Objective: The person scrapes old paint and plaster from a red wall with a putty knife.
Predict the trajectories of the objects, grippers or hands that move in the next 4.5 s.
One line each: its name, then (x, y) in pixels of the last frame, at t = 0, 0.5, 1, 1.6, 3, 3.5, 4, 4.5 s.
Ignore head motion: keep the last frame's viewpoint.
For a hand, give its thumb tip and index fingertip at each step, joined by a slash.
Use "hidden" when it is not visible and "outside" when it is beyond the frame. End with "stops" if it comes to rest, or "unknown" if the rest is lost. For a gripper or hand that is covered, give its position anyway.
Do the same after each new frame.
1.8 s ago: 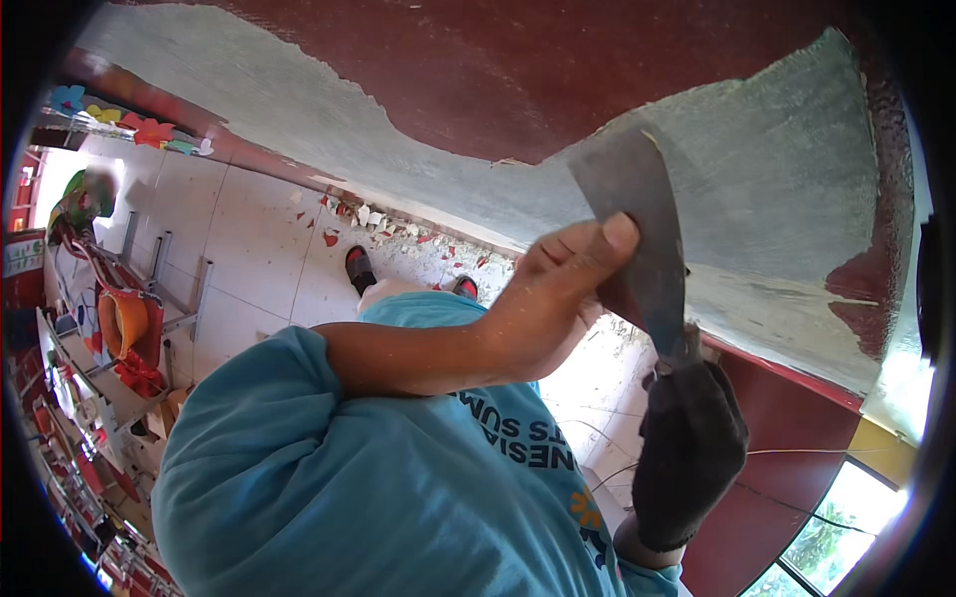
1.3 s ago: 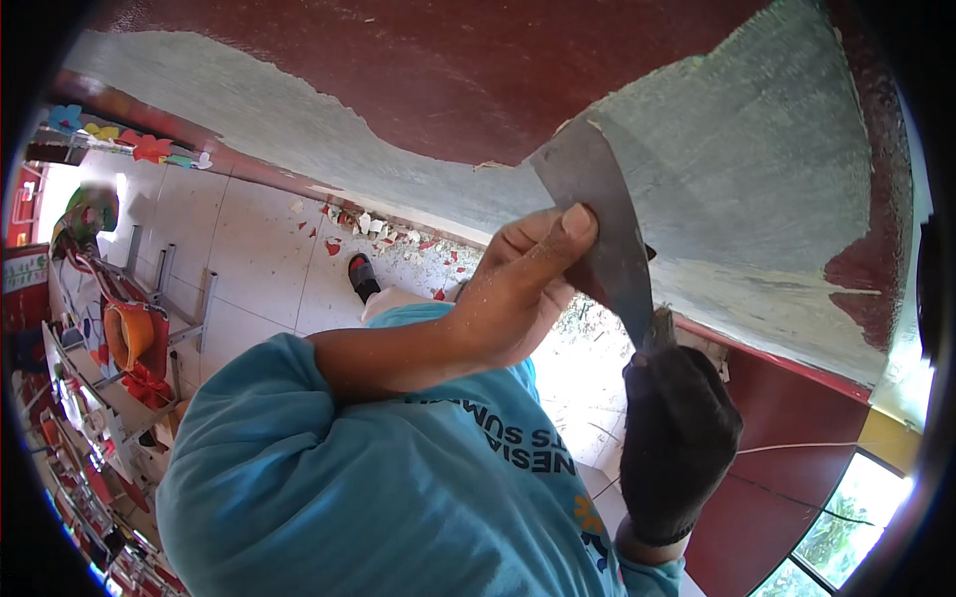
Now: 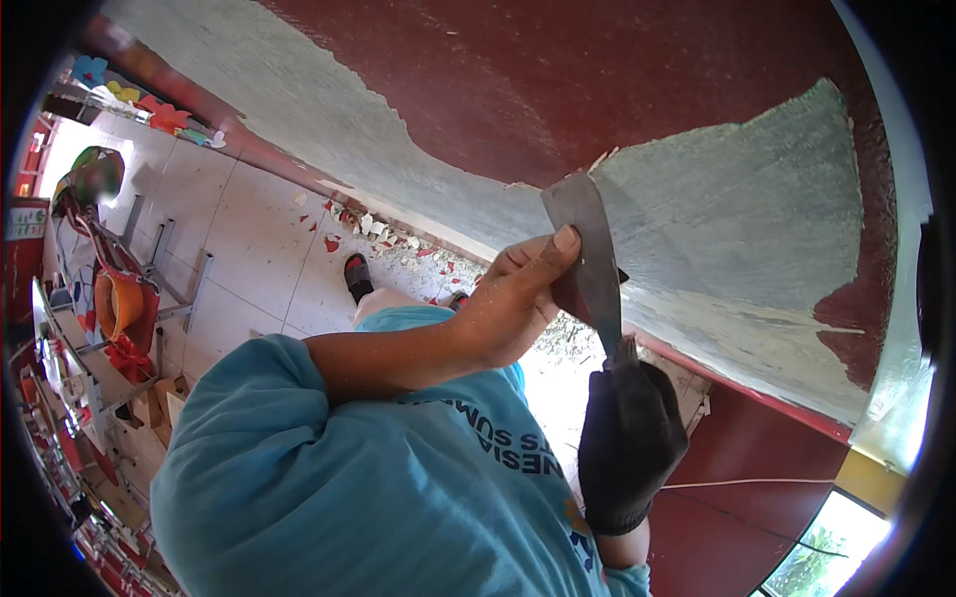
metal putty knife: (597, 273) (609, 282) (581, 261) (571, 260) (662, 279) (656, 264) (689, 263) (715, 289)
flat dark red paint chip: (572, 297) (581, 308) (556, 283) (545, 275) (628, 311) (619, 302) (658, 315) (669, 342)
left hand: (571, 230)/(610, 265) (573, 232)/(610, 263) (550, 217)/(591, 249) (542, 215)/(574, 242) (610, 220)/(641, 279) (620, 208)/(652, 273) (648, 215)/(681, 288) (670, 216)/(696, 289)
right hand: (599, 384)/(618, 348) (601, 374)/(620, 343) (582, 364)/(602, 342) (567, 349)/(588, 329) (642, 397)/(678, 357) (654, 399)/(678, 359) (682, 416)/(710, 383) (688, 429)/(726, 387)

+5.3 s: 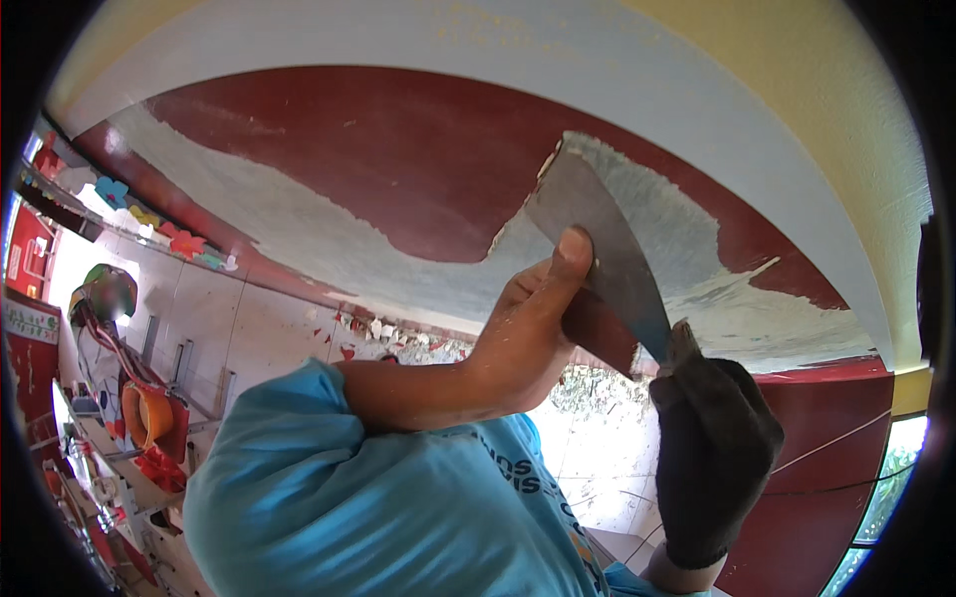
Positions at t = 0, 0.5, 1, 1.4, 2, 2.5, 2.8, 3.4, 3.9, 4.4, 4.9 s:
metal putty knife: (618, 269) (634, 268) (643, 282) (640, 295) (604, 297) (558, 292) (556, 298) (530, 306) (535, 319) (517, 314) (503, 311)
flat dark red paint chip: (600, 328) (619, 325) (620, 349) (619, 355) (586, 349) (545, 326) (544, 329) (519, 330) (526, 345) (502, 336) (488, 332)
left hand: (556, 237)/(632, 280) (580, 241)/(646, 269) (592, 251)/(637, 294) (574, 256)/(617, 299) (550, 268)/(589, 308) (520, 261)/(564, 302) (520, 270)/(559, 309) (502, 288)/(541, 315) (499, 293)/(531, 315) (488, 293)/(515, 311) (480, 291)/(501, 313)
right hand: (683, 399)/(693, 355) (698, 382)/(708, 337) (691, 402)/(704, 352) (673, 396)/(682, 343) (640, 400)/(649, 351) (599, 386)/(611, 329) (595, 387)/(602, 334) (566, 392)/(575, 347) (553, 381)/(561, 357) (539, 372)/(545, 353) (522, 367)/(528, 341)

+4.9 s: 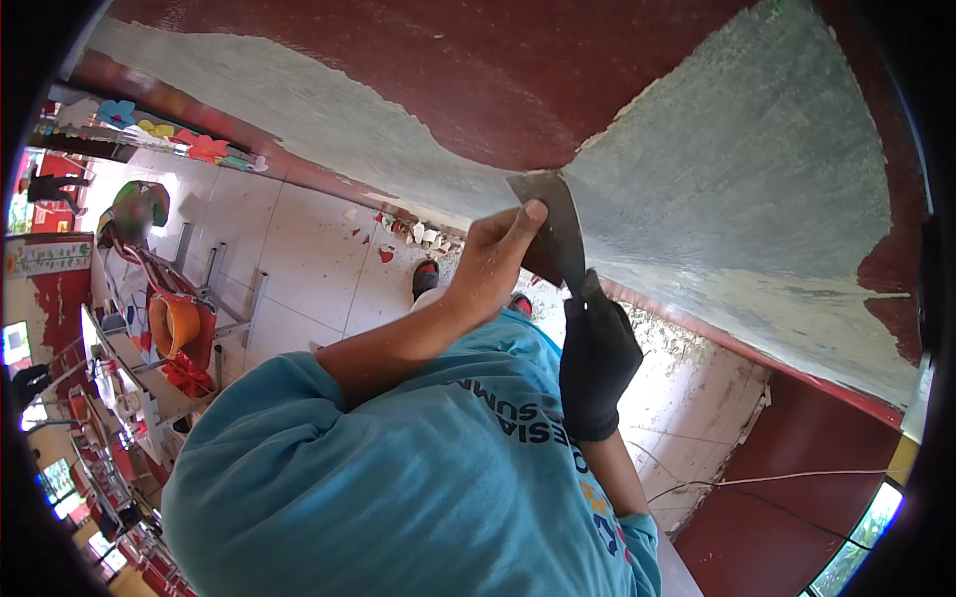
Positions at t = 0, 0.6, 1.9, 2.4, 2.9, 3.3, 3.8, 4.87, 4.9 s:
metal putty knife: (565, 239) (552, 245) (503, 238) (484, 233) (484, 229) (472, 217) (456, 201) (467, 219) (470, 218)
flat dark red paint chip: (542, 261) (525, 263) (465, 252) (447, 244) hidden hidden hidden hidden hidden
left hand: (540, 211)/(561, 241) (531, 215)/(541, 243) (497, 218)/(496, 235) (477, 204)/(473, 229) (473, 211)/(450, 227) (461, 202)/(425, 217) (451, 190)/(403, 202) (459, 210)/(444, 219) (462, 210)/(447, 220)
right hand: (575, 310)/(588, 281) (551, 305)/(564, 283) (494, 277)/(482, 267) (465, 274)/(494, 249) (452, 262)/(482, 240) (428, 251)/(472, 234) (405, 235)/(458, 220) (447, 240)/(501, 224) (448, 241)/(502, 225)

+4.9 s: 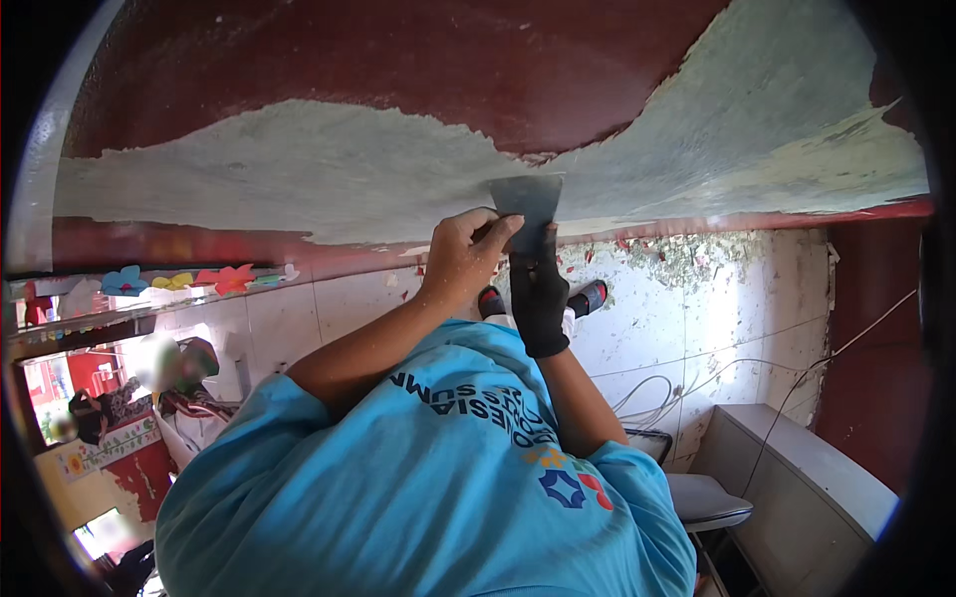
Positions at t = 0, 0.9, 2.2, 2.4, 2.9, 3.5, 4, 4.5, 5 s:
metal putty knife: (529, 222) (589, 214) (668, 209) (648, 194) (670, 196) (688, 196) (712, 195) (693, 181) (714, 189)
flat dark red paint chip: hidden (561, 237) (651, 238) (633, 225) (658, 228) (675, 235) (687, 220) (677, 205) (702, 221)
left hand: (523, 217)/(510, 234) (572, 204)/(567, 229) (631, 189)/(648, 213) (627, 183)/(651, 205) (638, 176)/(665, 200) (646, 172)/(679, 200) (672, 158)/(704, 190) (643, 160)/(683, 170) (656, 163)/(695, 172)
right hand: (516, 254)/(558, 215) (582, 265)/(608, 227) (669, 264)/(681, 223) (667, 259)/(678, 218) (686, 265)/(699, 214) (712, 272)/(721, 212) (733, 277)/(739, 221) (724, 274)/(730, 230) (740, 269)/(744, 207)

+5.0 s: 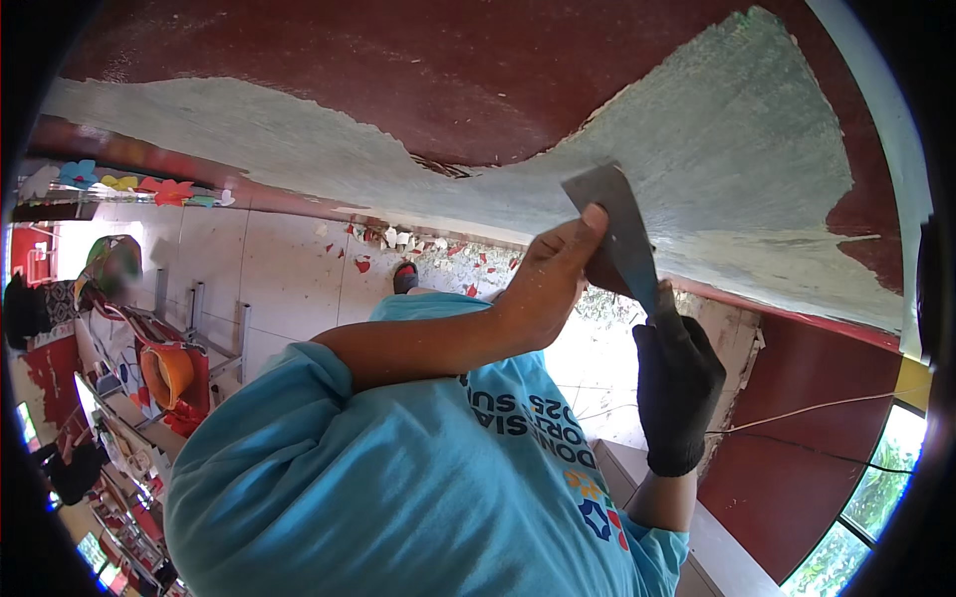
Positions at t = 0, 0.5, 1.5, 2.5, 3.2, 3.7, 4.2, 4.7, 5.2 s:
metal putty knife: (627, 246) (622, 217) (694, 225) (751, 223) (722, 211) (723, 212) (681, 218) (618, 210) (645, 237)
flat dark red paint chip: (603, 272) (603, 253) (680, 287) (727, 288) (690, 278) (698, 277) (654, 280) (609, 260) (630, 285)
left hand: (577, 204)/(616, 225) (586, 182)/(631, 220) (662, 191)/(694, 253) (696, 166)/(736, 230) (683, 156)/(720, 225) (679, 159)/(726, 209) (625, 187)/(676, 230) (574, 183)/(636, 216) (590, 198)/(632, 234)
right hand: (630, 328)/(651, 274) (644, 314)/(660, 265) (706, 341)/(740, 273) (764, 352)/(798, 267) (754, 361)/(798, 262) (745, 360)/(787, 264) (702, 352)/(733, 274) (655, 341)/(671, 268) (661, 345)/(675, 289)

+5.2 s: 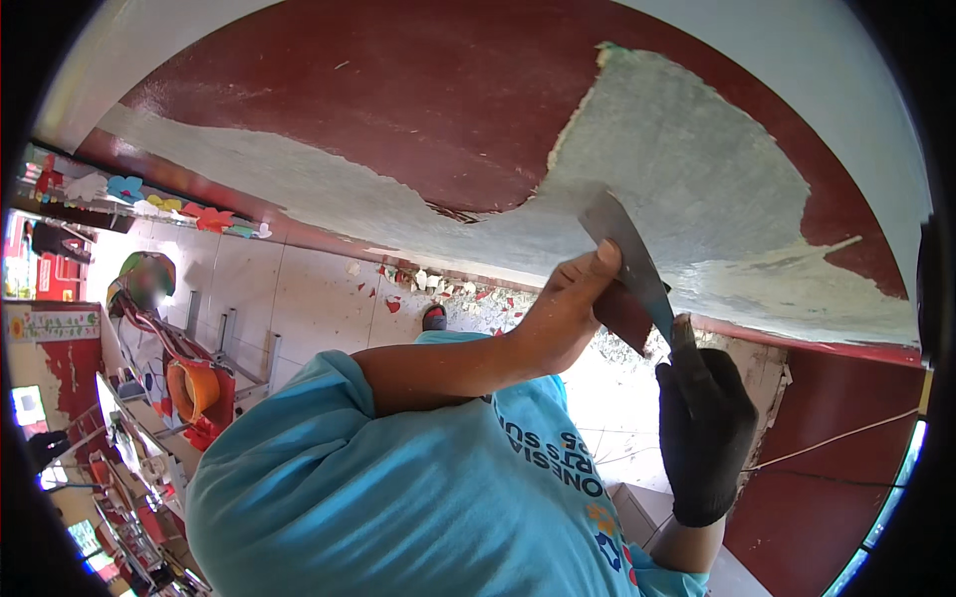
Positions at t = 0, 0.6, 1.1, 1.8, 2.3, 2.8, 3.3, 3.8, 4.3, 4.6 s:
metal putty knife: (635, 269) (592, 260) (569, 262) (555, 264) (539, 272) (522, 263) (499, 263) (479, 255) (485, 257) (495, 251)
flat dark red paint chip: (623, 315) (584, 301) (554, 293) (533, 292) (513, 298) (480, 288) hidden hidden hidden hidden
left hand: (583, 236)/(625, 268) (562, 237)/(603, 269) (539, 246)/(572, 270) (532, 251)/(547, 269) (521, 256)/(518, 283) (500, 252)/(490, 280) (477, 268)/(466, 282) (465, 258)/(436, 272) (473, 265)/(440, 278) (475, 261)/(453, 278)
right hand: (656, 372)/(664, 315) (625, 355)/(630, 308) (592, 343)/(599, 298) (559, 325)/(572, 282) (540, 322)/(554, 283) (513, 312)/(537, 284) (480, 304)/(514, 277) (464, 290)/(499, 264) (470, 294)/(508, 269) (470, 297)/(511, 271)

